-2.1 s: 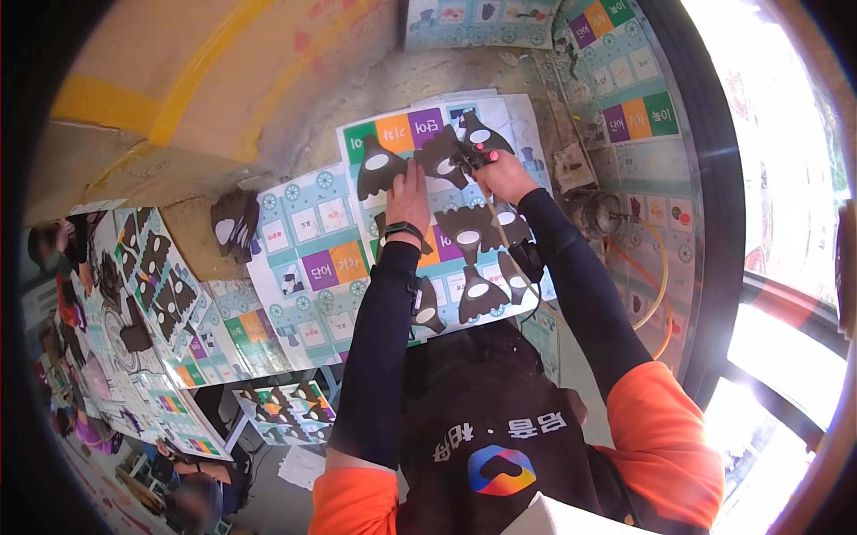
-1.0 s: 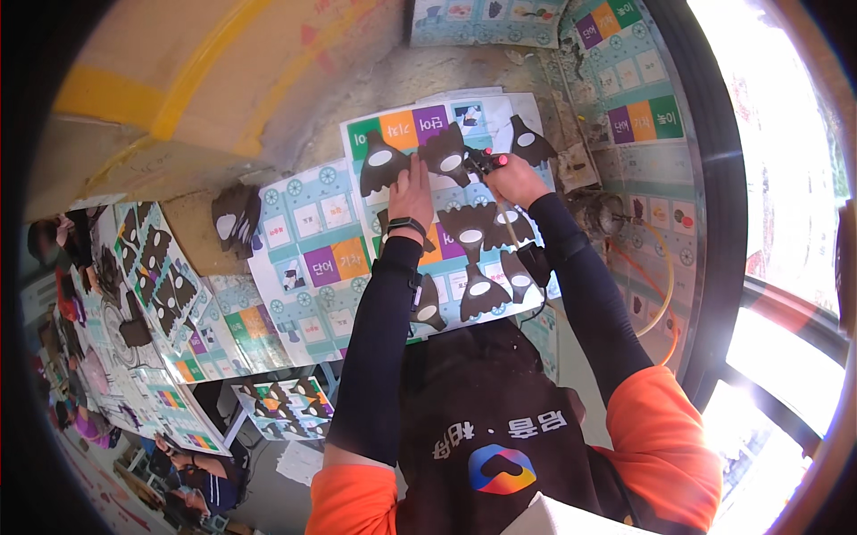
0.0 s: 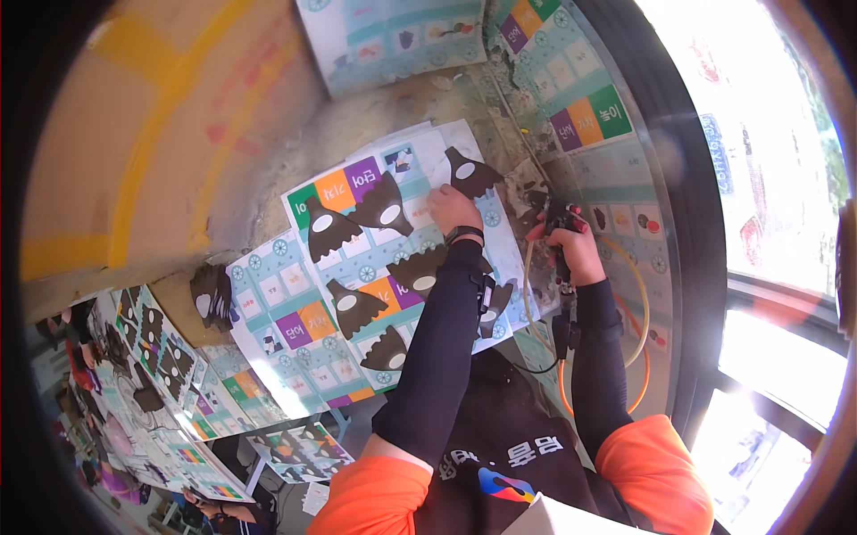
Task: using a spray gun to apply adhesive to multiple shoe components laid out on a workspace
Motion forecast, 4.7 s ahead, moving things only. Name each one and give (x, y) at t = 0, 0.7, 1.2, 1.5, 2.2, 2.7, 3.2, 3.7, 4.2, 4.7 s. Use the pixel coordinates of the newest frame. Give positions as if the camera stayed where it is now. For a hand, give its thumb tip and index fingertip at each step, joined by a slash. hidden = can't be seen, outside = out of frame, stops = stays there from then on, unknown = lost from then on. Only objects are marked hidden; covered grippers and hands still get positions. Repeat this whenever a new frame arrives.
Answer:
black spray gun with red knob: (560, 221) (468, 177) (457, 182) (461, 172) (460, 177) (467, 177) (530, 274) (542, 288) (551, 297) (551, 297)
brown scalloped shoe piece: (467, 174) (432, 187) (431, 187) (432, 187) (432, 187) (435, 187) (436, 182) (436, 182) (436, 182) (432, 169)
left hand: (468, 199)/(447, 191) (425, 211)/(409, 214) (427, 209)/(413, 216) (427, 211)/(413, 215) (426, 210)/(413, 215) (424, 214)/(412, 214) (382, 243)/(375, 240) (322, 254)/(300, 232) (330, 373)/(314, 364) (384, 450)/(371, 446)
right hand: (553, 237)/(543, 217) (474, 202)/(468, 195) (468, 209)/(466, 203) (469, 198)/(466, 192) (473, 198)/(475, 202) (473, 196)/(475, 198) (540, 294)/(533, 270) (542, 307)/(548, 284) (502, 321)/(504, 307) (504, 299)/(502, 278)

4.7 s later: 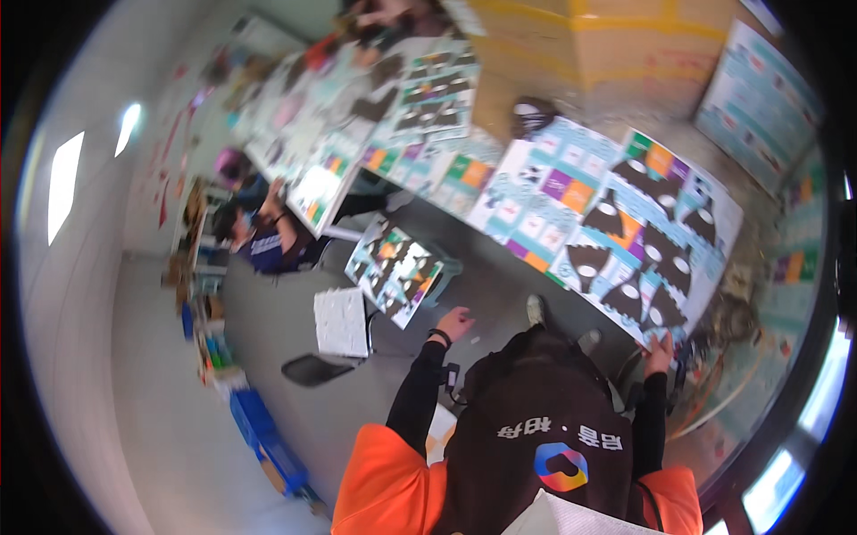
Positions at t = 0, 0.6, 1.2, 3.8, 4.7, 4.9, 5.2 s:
colorful printed poster board: (645, 241) (651, 235) (531, 173) (332, 174) stops
colorful printed poster board: (435, 94) (435, 94) (435, 94) (468, 85) (432, 105) (448, 139) (538, 216)
brown scalloped shoe piece: (702, 221) (712, 214) (563, 104) (315, 95) (315, 95) hidden hidden
brown scalloped shoe piece: hidden hidden hidden (447, 87) (407, 113) (419, 141) (503, 206)
brown scalloped shoe piece: hidden hidden hidden (481, 85) (444, 106) (467, 136) (558, 211)
brown scalloped shoe piece: hidden hidden hidden (462, 66) (419, 75) (423, 104) (511, 205)
left hand: (474, 319)/(467, 309) (450, 333)/(449, 331) (398, 305)/(402, 304) (384, 286)/(388, 284) (372, 312)/(375, 313) (384, 275)/(390, 274) (440, 242)/(456, 244)
right hand: (654, 337)/(664, 327) (665, 343)/(675, 333) (602, 282)/(610, 266) (514, 135)/(516, 135) (485, 150)/(488, 143) (513, 194)/(515, 187) (590, 308)/(596, 299)

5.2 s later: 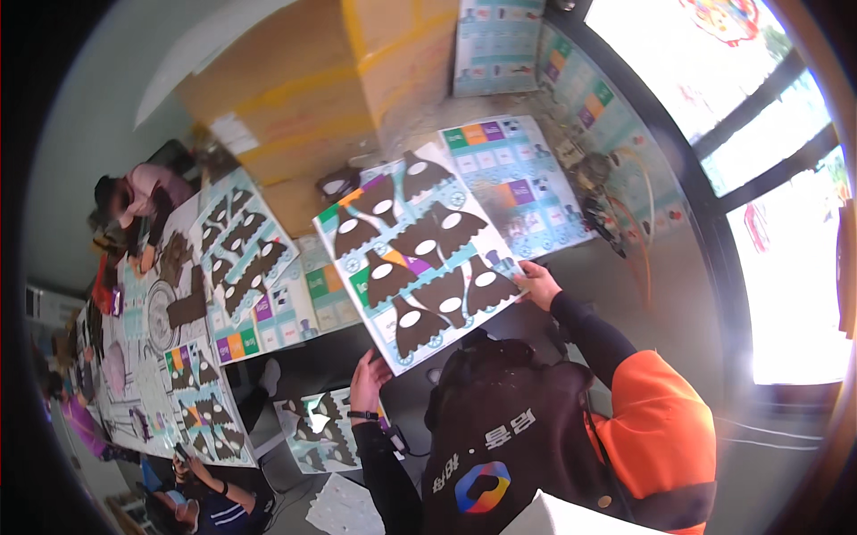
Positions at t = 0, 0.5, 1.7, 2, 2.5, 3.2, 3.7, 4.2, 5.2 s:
black spray gun with red knob: (601, 221) (601, 221) (557, 218) (557, 219) (557, 224) (561, 223) (564, 220) (566, 227) (527, 234)
colorful printed poster board: (420, 257) (493, 207) (484, 210) stops
brown scalloped shoe piece: (386, 277) (457, 219) (416, 224) stops
brown scalloped shoe piece: (424, 242) (493, 200) stops
brown scalloped shoe piece: (457, 226) (520, 195) (528, 171) stops
left hand: (362, 360)/(373, 349) (440, 295)/(432, 281) (518, 264)/(522, 249) (518, 265)/(522, 249) (517, 264)/(521, 248) (517, 263)/(522, 248) (516, 264)/(521, 248) (517, 263)/(522, 247) (482, 260)/(492, 243)
right hand: (516, 275)/(510, 267) (555, 247)/(553, 241) (558, 242)/(553, 243) (557, 242)/(554, 245) (560, 247)/(556, 249) (562, 248)/(558, 250) (566, 245)/(562, 244) (563, 248)/(559, 249) (531, 257)/(526, 256)

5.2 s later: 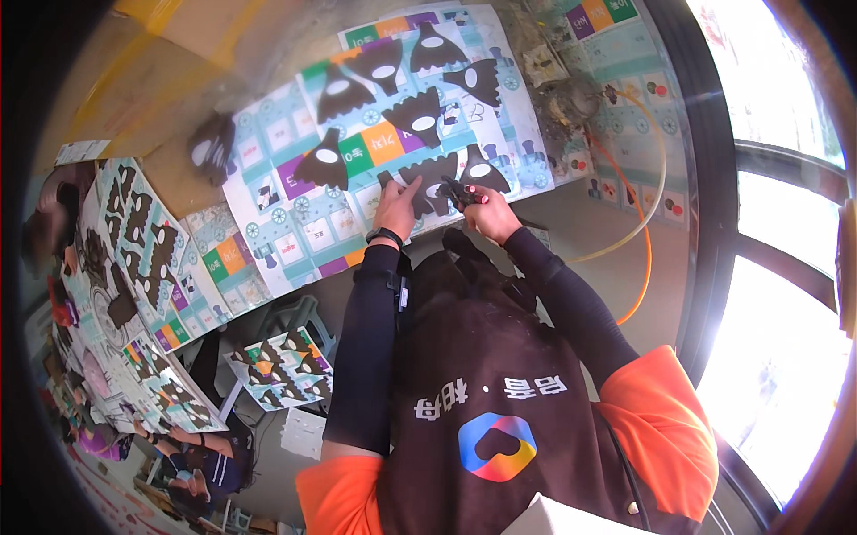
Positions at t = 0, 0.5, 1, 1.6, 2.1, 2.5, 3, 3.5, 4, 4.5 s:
black spray gun with red knob: (459, 194) (462, 197) (473, 194) (464, 203) (477, 197) (469, 203) (422, 196) (418, 203) (432, 193) (424, 204)
left hand: (407, 201)/(420, 179) (408, 204)/(419, 180) (408, 204)/(419, 178) (408, 204)/(418, 179) (409, 204)/(420, 178) (403, 210)/(407, 194) (374, 244)/(384, 221) stops
right hand: (469, 211)/(464, 205) (474, 212)/(471, 210) (480, 209)/(476, 204) (473, 217)/(472, 215) (485, 217)/(483, 212) (481, 225)/(470, 216) (424, 211)/(430, 205) (423, 214)/(427, 212) (435, 206)/(438, 198) (427, 217)/(431, 218)

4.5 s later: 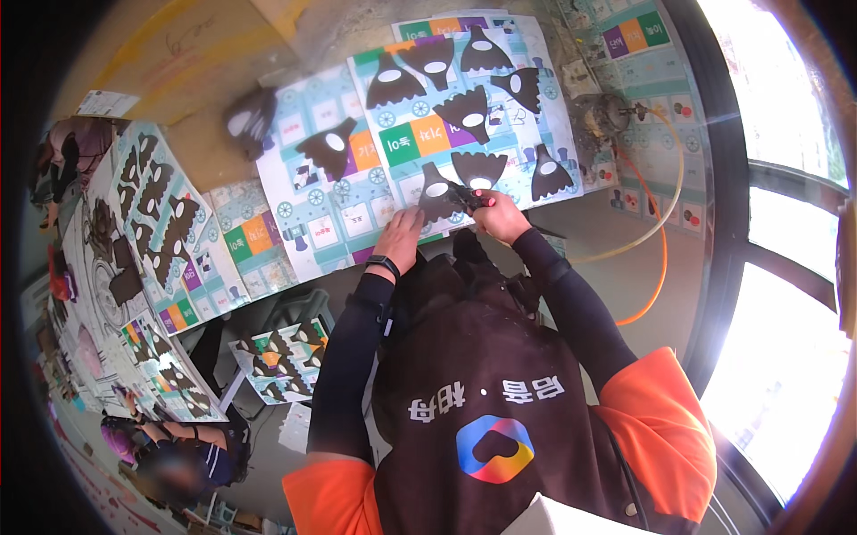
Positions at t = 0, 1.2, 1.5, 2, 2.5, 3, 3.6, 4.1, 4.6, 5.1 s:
black spray gun with red knob: (467, 198) (495, 186) (484, 154) (439, 129) (439, 128) (440, 135) (444, 127) (447, 138) (537, 127) (529, 129)
brown scalloped shoe piece: (329, 147) (338, 148) (408, 137) (413, 142) (413, 140) (411, 140) (413, 139) (414, 138) (375, 151) (375, 151)
brown scalloped shoe piece: (467, 114) (467, 114) (467, 114) (467, 114) (467, 114) (467, 114) (467, 114) (467, 114) (467, 114) (488, 120)
left hand: (409, 237)/(421, 213) (324, 153)/(316, 149) (391, 159)/(388, 162) (407, 163)/(394, 174) stops
right hand: (470, 211)/(472, 212) (511, 209)/(496, 195) (497, 178)/(482, 166) (441, 141)/(440, 137) (441, 138)/(440, 138) (446, 145)/(444, 141) (449, 139)/(448, 136) (451, 151)/(448, 147) (546, 149)/(539, 143) (538, 145)/(530, 140)

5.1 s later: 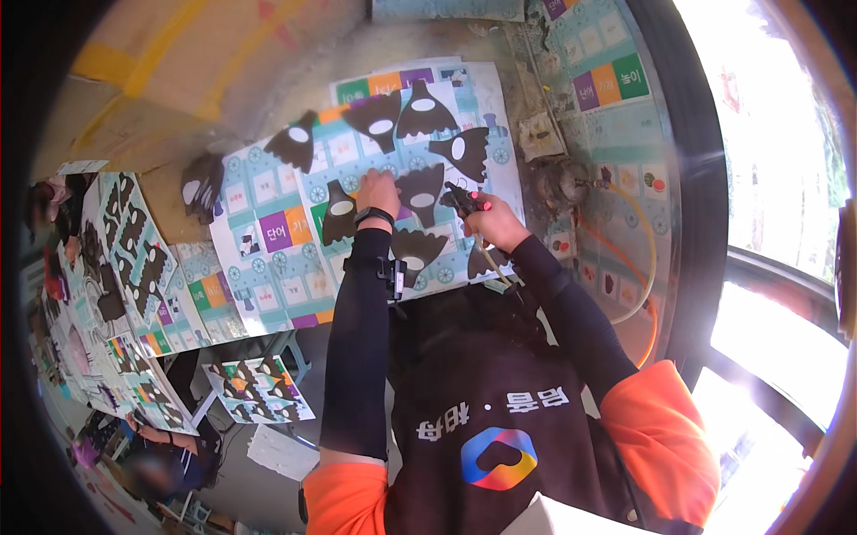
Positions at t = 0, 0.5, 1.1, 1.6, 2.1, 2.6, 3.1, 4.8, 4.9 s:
black spray gun with red knob: (465, 202) (442, 200) (440, 205) (459, 198) (453, 204) (455, 207) (499, 204) (470, 188) (468, 188)
brown scalloped shoe piece: (420, 193) (417, 193) (419, 189) (420, 191) (418, 191) (418, 191) (368, 198) (352, 205) (352, 205)
brown scalloped shoe piece: (465, 151) (465, 151) (465, 151) (465, 151) (465, 151) (465, 151) (465, 151) (439, 195) (439, 196)
left hand: (398, 191)/(389, 183) (400, 194)/(382, 187) (401, 191)/(382, 185) (401, 192)/(382, 185) (401, 191)/(382, 186) (400, 192)/(381, 187) (354, 199)/(333, 193) (424, 213)/(412, 210) (424, 213)/(412, 210)
right hand: (471, 222)/(466, 214) (446, 212)/(444, 213) (446, 215)/(443, 213) (463, 207)/(461, 206) (458, 215)/(456, 215) (462, 216)/(458, 215) (506, 230)/(493, 219) (471, 202)/(470, 200) (470, 202)/(469, 200)

